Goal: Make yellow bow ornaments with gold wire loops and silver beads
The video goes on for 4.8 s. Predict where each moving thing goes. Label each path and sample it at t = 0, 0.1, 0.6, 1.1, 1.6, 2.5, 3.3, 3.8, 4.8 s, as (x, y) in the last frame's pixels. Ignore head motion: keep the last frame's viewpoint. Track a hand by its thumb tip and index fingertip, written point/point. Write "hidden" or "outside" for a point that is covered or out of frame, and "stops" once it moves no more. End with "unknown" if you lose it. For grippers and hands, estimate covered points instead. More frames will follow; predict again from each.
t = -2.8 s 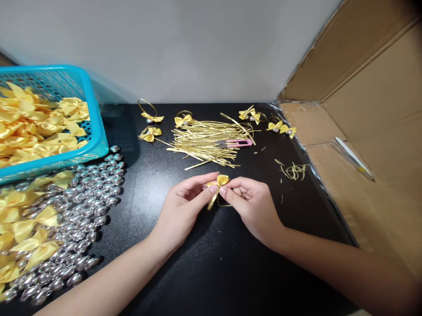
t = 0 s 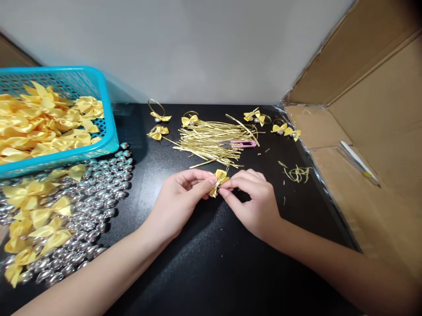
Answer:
yellow bow ornament with gold loop: (220, 181) (219, 180) (226, 194) (221, 184) (220, 186) (222, 199) (215, 188) (232, 211) (219, 192)
sewing needle with gold thread: hidden hidden hidden hidden hidden (231, 207) (225, 193) (232, 191) (220, 201)
left hand: (218, 179)/(215, 182) (218, 179)/(215, 182) (226, 193)/(222, 199) (218, 187)/(217, 189) (219, 188)/(218, 190) (221, 200)/(219, 207) (214, 188)/(211, 192) (228, 213)/(229, 224) (216, 194)/(214, 199)
right hand: (221, 190)/(223, 193) (224, 189)/(224, 196) (241, 181)/(235, 187) (228, 191)/(232, 209) (219, 195)/(219, 203) (239, 211)/(246, 219) (226, 198)/(230, 205) (234, 181)/(238, 190) (225, 209)/(223, 211)

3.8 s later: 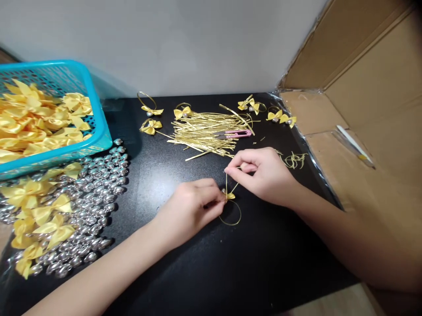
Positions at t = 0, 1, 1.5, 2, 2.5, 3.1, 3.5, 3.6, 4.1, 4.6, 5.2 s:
yellow bow ornament with gold loop: (228, 199) (215, 182) (239, 279) (213, 238) (209, 218) (215, 197) (211, 190) (208, 185) (213, 188) (210, 187) (210, 185)
sewing needle with gold thread: (227, 180) (215, 190) (234, 272) (220, 268) (225, 235) (212, 179) hidden hidden hidden hidden hidden
left hand: (224, 201)/(226, 211) (212, 184)/(211, 189) (227, 278)/(230, 293) (211, 243)/(205, 240) (209, 220)/(200, 218) (215, 194)/(211, 197) (213, 189)/(207, 193) (210, 183)/(205, 187) (211, 187)/(208, 192) (211, 188)/(209, 194) (214, 184)/(209, 190)
right hand: (229, 170)/(233, 179) (221, 197)/(219, 200) (237, 262)/(234, 264) (231, 282)/(228, 283) (222, 234)/(224, 234) (219, 181)/(218, 177) (209, 184)/(210, 192) (212, 193)/(214, 200) (214, 178)/(209, 174) (208, 185)/(209, 184) (210, 176)/(211, 180)

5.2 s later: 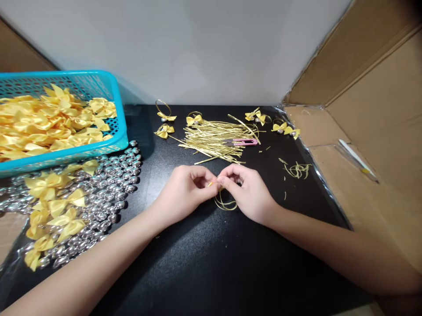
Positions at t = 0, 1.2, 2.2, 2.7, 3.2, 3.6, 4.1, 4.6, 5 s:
left hand: (222, 187)/(216, 193) (217, 182)/(219, 186) (224, 185)/(220, 189) (223, 184)/(220, 186) (223, 183)/(221, 187) (223, 185)/(220, 188) (221, 180)/(219, 187) (223, 183)/(220, 186) (223, 185)/(214, 177)
right hand: (218, 179)/(219, 183) (215, 178)/(218, 183) (217, 174)/(225, 178) (217, 177)/(221, 181) (222, 168)/(219, 171) (218, 174)/(221, 179) (221, 168)/(224, 175) (219, 172)/(222, 178) (217, 176)/(220, 180)

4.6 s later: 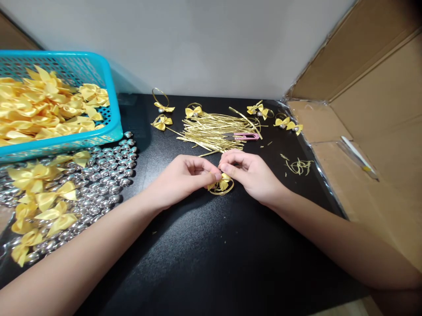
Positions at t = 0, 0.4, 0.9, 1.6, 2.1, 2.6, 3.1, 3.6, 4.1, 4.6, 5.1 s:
yellow bow ornament with gold loop: (221, 183) (220, 181) (221, 181) (225, 195) (227, 198) (225, 196) (226, 195) (226, 192) (225, 192) (224, 191) (222, 183)
sewing needle with gold thread: (220, 166) (221, 166) (222, 167) (254, 129) (271, 119) (279, 116) (281, 111) (283, 105) (290, 106) (321, 107) (289, 145)
left hand: (223, 178)/(220, 181) (223, 180)/(214, 172) (226, 180)/(212, 177) (228, 193)/(217, 189) (228, 196)/(218, 193) (227, 195)/(216, 193) (227, 194)/(216, 193) (224, 200)/(222, 193) (226, 198)/(222, 194) (224, 197)/(222, 193) (226, 188)/(222, 184)
right hand: (219, 166)/(222, 173) (217, 171)/(220, 175) (220, 161)/(223, 163) (254, 125)/(256, 131) (271, 115)/(272, 118) (278, 112)/(279, 115) unknown

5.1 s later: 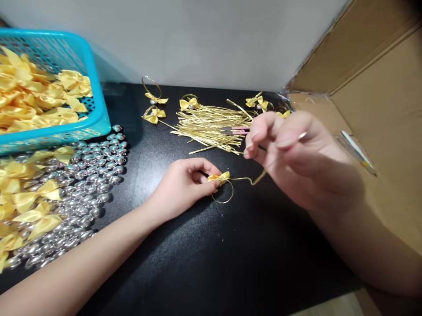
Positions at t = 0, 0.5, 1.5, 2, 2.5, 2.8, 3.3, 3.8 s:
yellow bow ornament with gold loop: (220, 180) (215, 170) (212, 156) (211, 157) (213, 155) (214, 153) (193, 139) (215, 161)
sewing needle with gold thread: (297, 138) hidden (224, 163) (235, 170) hidden hidden hidden hidden
left hand: (224, 185)/(219, 181) (215, 172)/(214, 169) (206, 158)/(208, 152) (202, 160)/(208, 155) (207, 157)/(208, 152) (203, 154)/(207, 148) (185, 137)/(186, 131) (211, 158)/(210, 155)

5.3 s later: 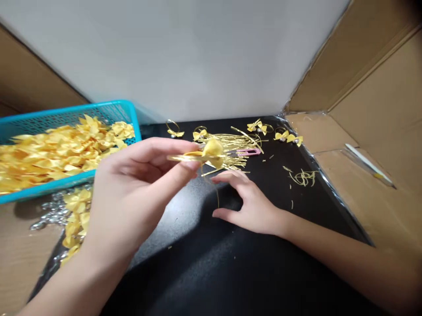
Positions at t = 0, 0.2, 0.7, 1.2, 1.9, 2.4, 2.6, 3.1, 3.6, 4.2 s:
yellow bow ornament with gold loop: (208, 154) (219, 56) (202, 72) (180, 120) (205, 139) (218, 142) (216, 137) (214, 135) (219, 140) (220, 142)
sewing needle with gold thread: hidden hidden (255, 89) (276, 92) hidden hidden hidden hidden hidden hidden
left hand: (199, 155)/(198, 148) (213, 65)/(210, 49) (202, 68)/(194, 73) (181, 117)/(179, 122) (208, 138)/(205, 136) (217, 144)/(214, 144) (214, 142)/(210, 143) (216, 142)/(206, 146) (220, 149)/(211, 146) (219, 149)/(215, 145)
right hand: (214, 210)/(211, 184) (219, 191)/(218, 184) (266, 80)/(275, 68) (283, 73)/(279, 76) (212, 150)/(218, 141) (216, 147)/(234, 146) (216, 148)/(233, 150) (216, 149)/(220, 148) (220, 149)/(220, 151) (220, 148)/(221, 152)

